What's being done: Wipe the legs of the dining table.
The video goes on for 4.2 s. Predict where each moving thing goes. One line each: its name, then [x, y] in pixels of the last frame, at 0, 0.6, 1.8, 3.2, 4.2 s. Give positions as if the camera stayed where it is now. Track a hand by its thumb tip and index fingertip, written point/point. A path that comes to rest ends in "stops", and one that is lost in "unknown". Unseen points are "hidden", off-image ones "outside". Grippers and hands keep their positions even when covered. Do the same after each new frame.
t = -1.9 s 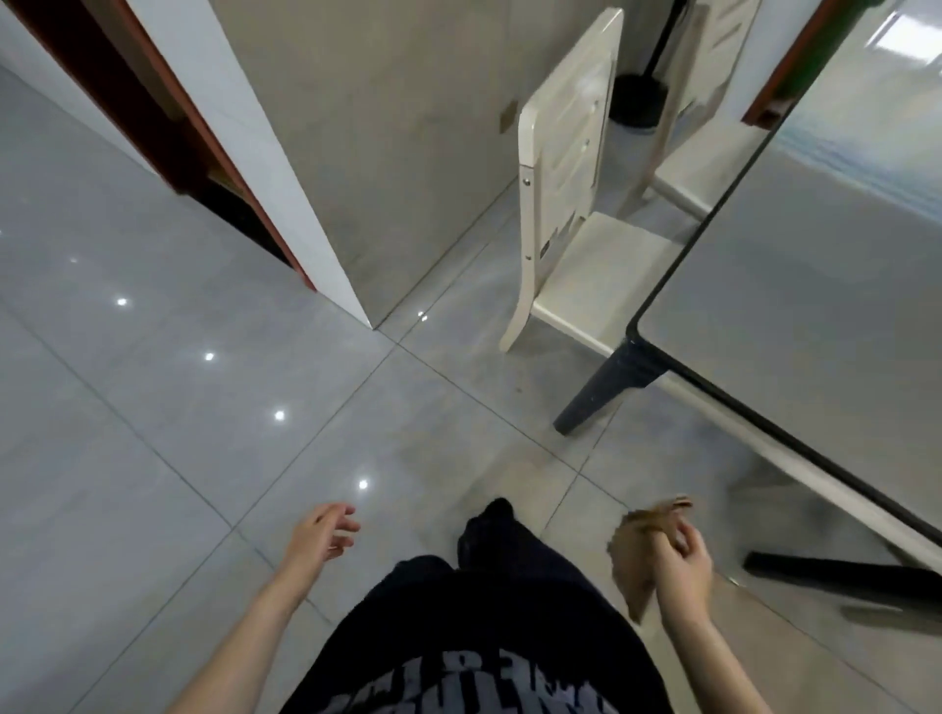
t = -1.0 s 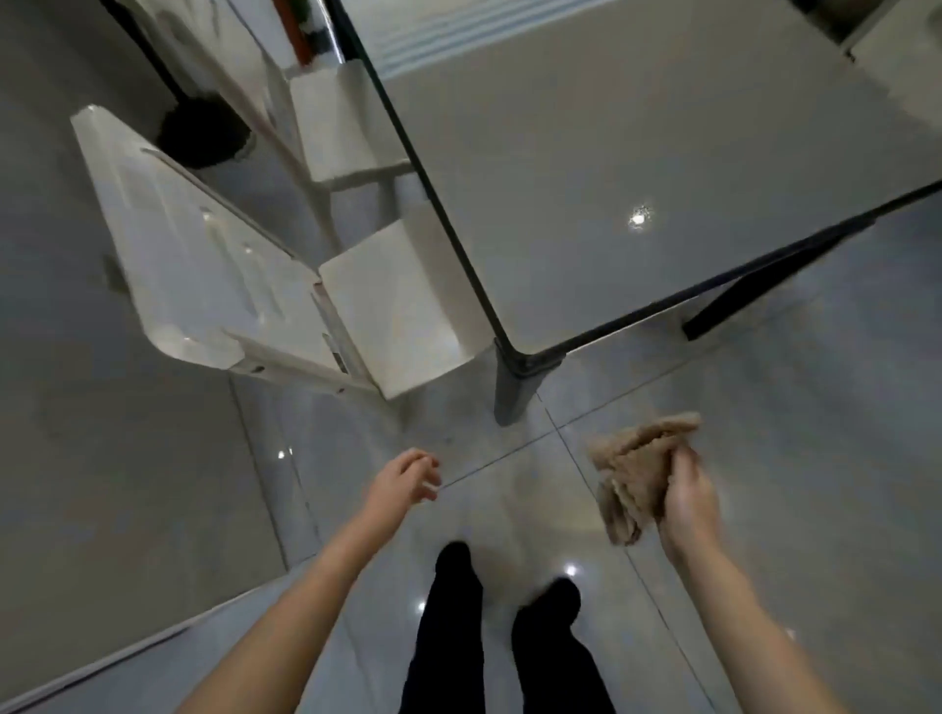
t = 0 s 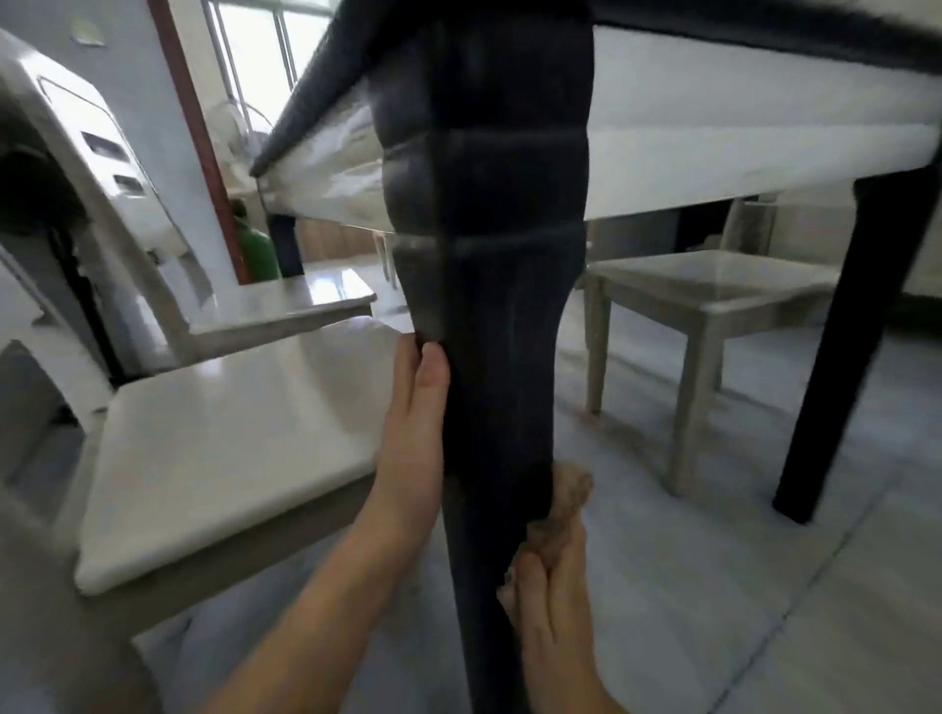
brown cloth: [556, 512] [567, 355] [534, 322] [553, 521] [531, 585]
left hand: [445, 338]/[467, 337] [453, 352]/[478, 330] [447, 351]/[472, 340] [442, 362]/[473, 345] [445, 355]/[473, 347]
right hand: [518, 539]/[555, 482] [538, 346]/[546, 307] [517, 385]/[527, 281] [486, 552]/[509, 479] [507, 581]/[515, 517]

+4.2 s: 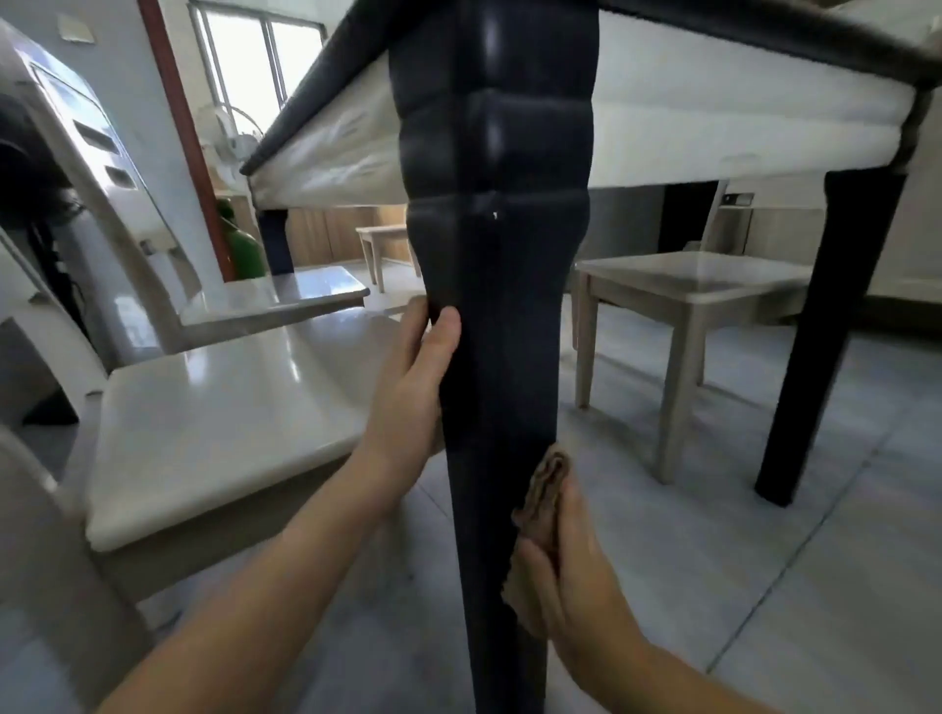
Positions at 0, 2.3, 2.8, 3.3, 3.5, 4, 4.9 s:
brown cloth: [537, 530] [531, 670] outside [524, 510] [530, 513] [523, 629] [524, 338]
right hand: [512, 533]/[522, 463] [506, 667]/[545, 583] outside [497, 480]/[520, 445] [494, 510]/[531, 456] [505, 589]/[521, 558] [527, 255]/[527, 276]

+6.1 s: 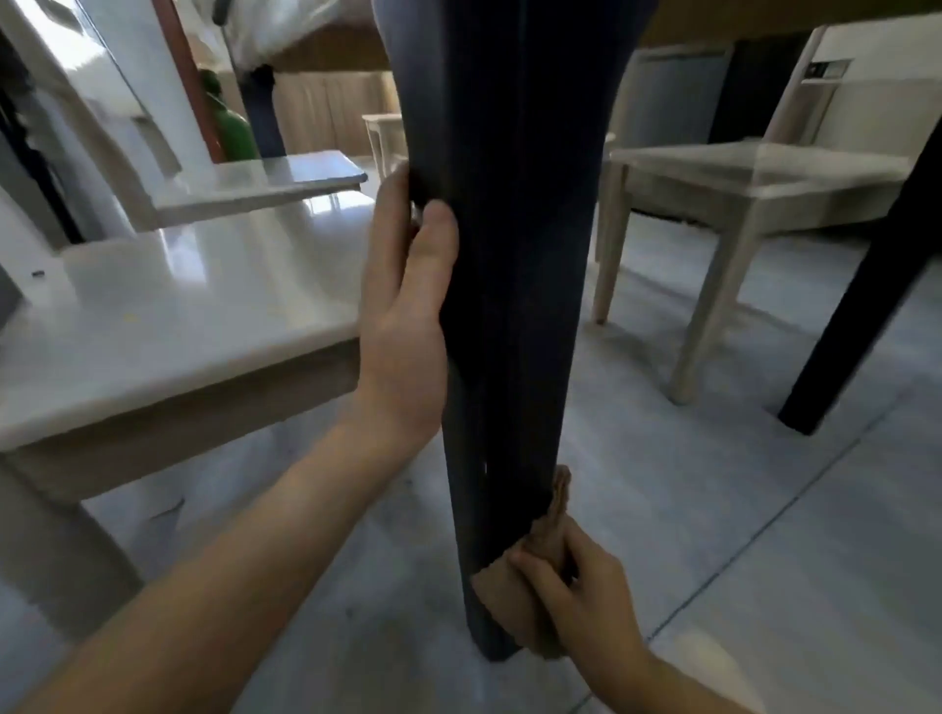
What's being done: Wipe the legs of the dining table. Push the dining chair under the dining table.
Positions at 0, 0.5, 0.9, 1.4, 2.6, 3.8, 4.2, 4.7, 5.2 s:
brown cloth: [527, 581] [566, 700] hidden hidden outside outside stops
left hand: [426, 199]/[448, 168] [453, 497]/[443, 450] unknown
right hand: [512, 553]/[519, 530] [551, 676]/[559, 670] unknown

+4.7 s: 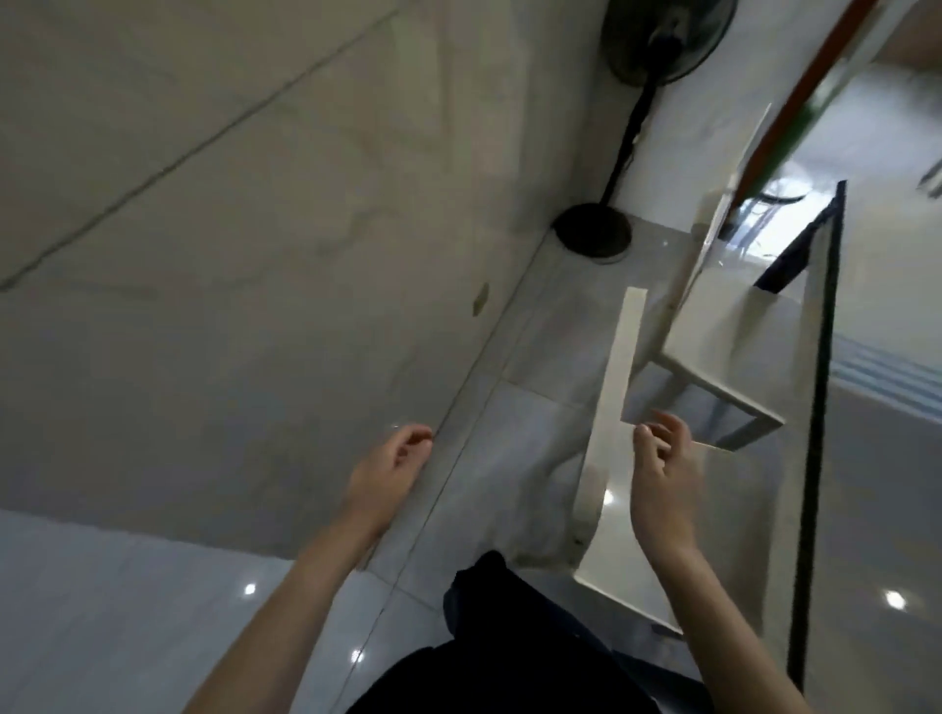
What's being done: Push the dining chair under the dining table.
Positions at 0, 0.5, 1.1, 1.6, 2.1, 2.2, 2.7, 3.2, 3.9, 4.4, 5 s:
white dining chair: [633, 486] [625, 463] [618, 478] [631, 474] [647, 483] [651, 486] [679, 486] [693, 511] [721, 534] [716, 531] [744, 525]
left hand: [431, 447]/[438, 444] [634, 362]/[638, 348] [646, 340]/[629, 330] [670, 335]/[648, 327] [690, 336]/[664, 339] [694, 339]/[668, 341] [746, 324]/[718, 333] [787, 361]/[752, 351] [839, 382]/[797, 371] [834, 376]/[799, 374] [657, 291]/[657, 303]
right hand: [644, 428]/[651, 412] [607, 417]/[611, 426] [625, 430]/[592, 470] [653, 422]/[619, 459] [669, 428]/[641, 484] [670, 431]/[643, 488] [706, 410]/[685, 453] [759, 458]/[733, 501] [838, 492]/[807, 538] [834, 510]/[795, 536] [703, 390]/[699, 382]

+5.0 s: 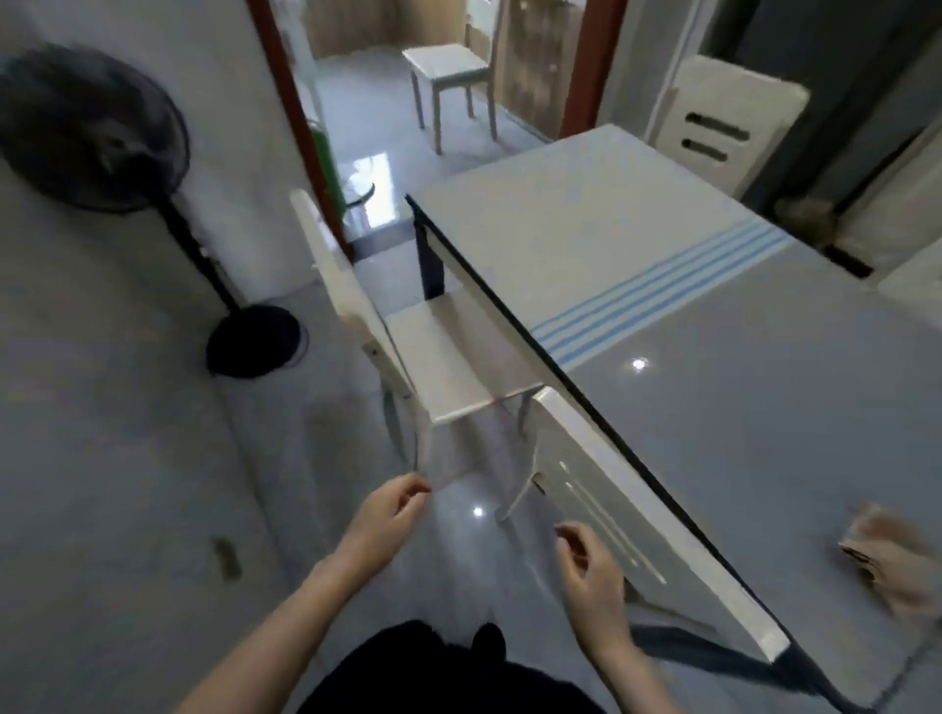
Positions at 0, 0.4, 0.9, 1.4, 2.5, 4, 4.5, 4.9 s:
white dining chair: [405, 346] [405, 346] [405, 346] [390, 320] [393, 320] [471, 292] [456, 286] [436, 297]
left hand: [427, 496]/[437, 500] [261, 565]/[273, 564] [179, 344]/[187, 346] [308, 236]/[315, 225] [334, 204]/[325, 213] [439, 182]/[429, 196] [424, 189]/[412, 198] [399, 197]/[394, 215]
right hand: [554, 541]/[546, 539] [424, 485]/[413, 487] [301, 276]/[288, 270] [339, 269]/[349, 267] [359, 274]/[345, 292] [493, 240]/[486, 266] [475, 247]/[463, 268] [454, 264]/[447, 291]

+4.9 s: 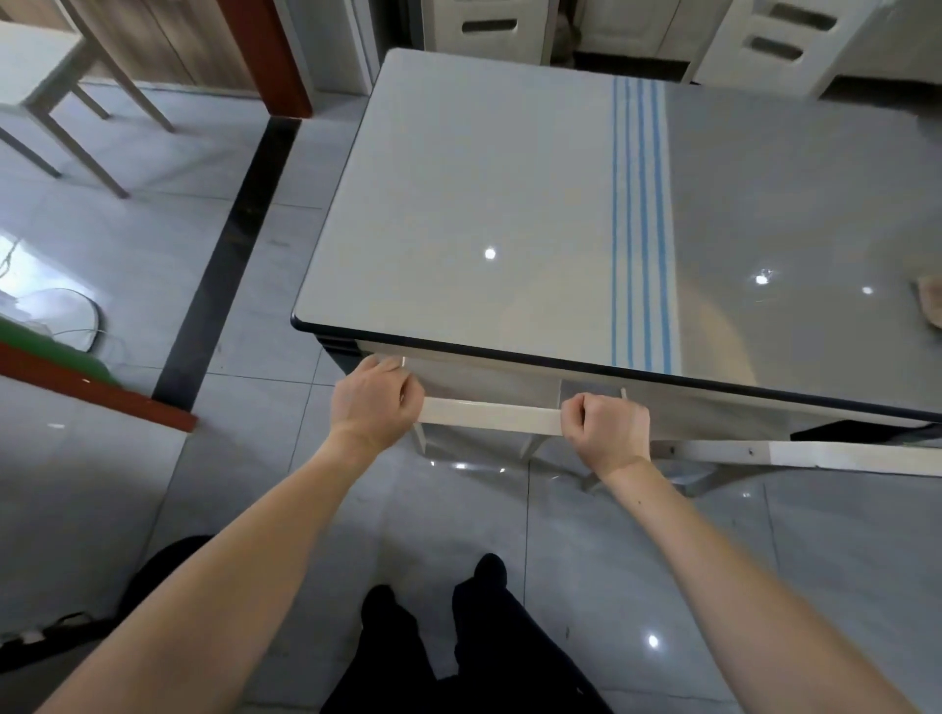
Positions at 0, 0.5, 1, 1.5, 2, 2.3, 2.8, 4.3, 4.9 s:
white dining chair: [490, 420] [498, 431] [505, 441] [496, 440] [471, 437] [470, 445] [529, 372] [529, 372] hidden
left hand: [407, 378]/[402, 397] [421, 389]/[409, 414] [420, 404]/[411, 428] [414, 398]/[399, 421] [393, 381]/[380, 403] [390, 387]/[382, 411] [280, 581]/[292, 579] outside/[7, 366] [48, 160]/[56, 162]
right hand: [580, 401]/[586, 431] [606, 412]/[614, 440] [607, 426]/[618, 454] [597, 417]/[606, 450] [572, 415]/[575, 442] [572, 417]/[579, 449] [456, 505]/[445, 501] [218, 282]/[209, 289] [244, 179]/[233, 178]

